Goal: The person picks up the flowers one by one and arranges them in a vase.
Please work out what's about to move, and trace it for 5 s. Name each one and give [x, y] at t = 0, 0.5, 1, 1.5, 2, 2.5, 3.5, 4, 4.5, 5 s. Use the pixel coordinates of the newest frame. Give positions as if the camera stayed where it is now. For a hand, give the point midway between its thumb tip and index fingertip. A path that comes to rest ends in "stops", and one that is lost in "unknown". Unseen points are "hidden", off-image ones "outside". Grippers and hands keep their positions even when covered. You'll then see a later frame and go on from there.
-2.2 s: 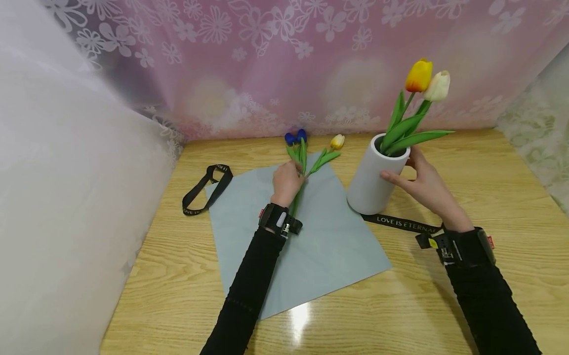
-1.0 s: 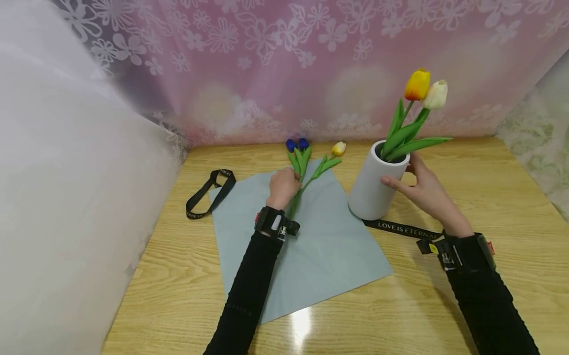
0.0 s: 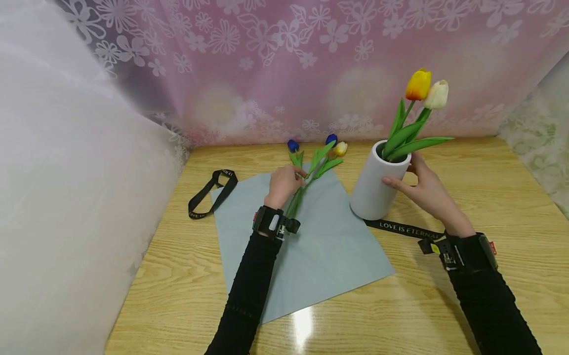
dark blue tulip: [312, 169] [313, 164] [315, 158] [317, 149] [320, 139] [321, 132] [319, 117] [325, 109] [358, 61] [389, 73]
left hand: [309, 179] [311, 173] [314, 167] [317, 158] [320, 152] [322, 148] [326, 139] [339, 132] [370, 87] [395, 95]

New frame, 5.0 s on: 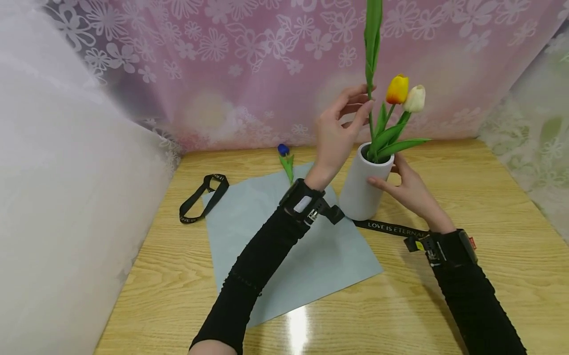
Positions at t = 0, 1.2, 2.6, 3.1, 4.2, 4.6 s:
dark blue tulip: [370, 79] [408, 141] stops
left hand: [376, 100] [384, 157] [305, 165] [305, 181] [305, 179] [307, 172]

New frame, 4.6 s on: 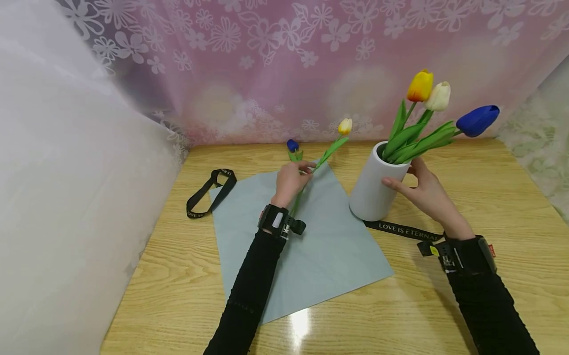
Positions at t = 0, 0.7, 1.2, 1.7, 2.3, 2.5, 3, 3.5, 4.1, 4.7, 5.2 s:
cream and yellow tulip: [317, 166] [319, 154] [319, 147] [322, 141] [326, 136] [332, 134] [342, 131] [362, 102] [389, 57] [393, 124] [405, 142]
left hand: [318, 170] [321, 158] [322, 153] [324, 148] [328, 145] [333, 145] [345, 145] [368, 119] [399, 73] [399, 134] [398, 147]

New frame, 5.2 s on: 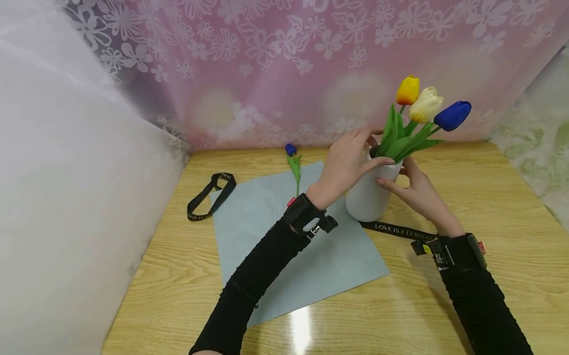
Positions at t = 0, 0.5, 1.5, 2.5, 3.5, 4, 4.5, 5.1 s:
blue tulip: [298, 177] [298, 177] [294, 177] [296, 177] [303, 171] [305, 165] [308, 155] [319, 143]
left hand: [389, 148] [315, 139] [302, 184] [302, 181] [311, 176] [315, 169] [321, 160] [333, 153]

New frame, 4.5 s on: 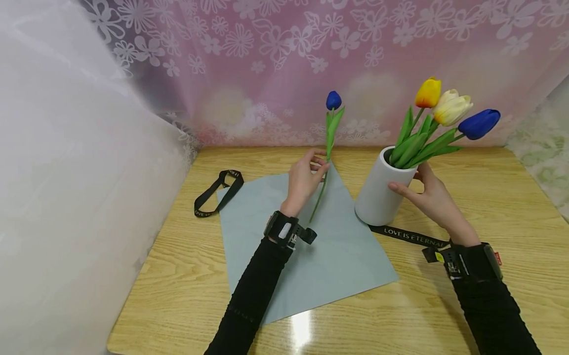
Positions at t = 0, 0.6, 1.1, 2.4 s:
blue tulip: [328, 156] [342, 144] [358, 123] [388, 119]
left hand: [332, 160] [346, 154] [361, 134] [391, 125]

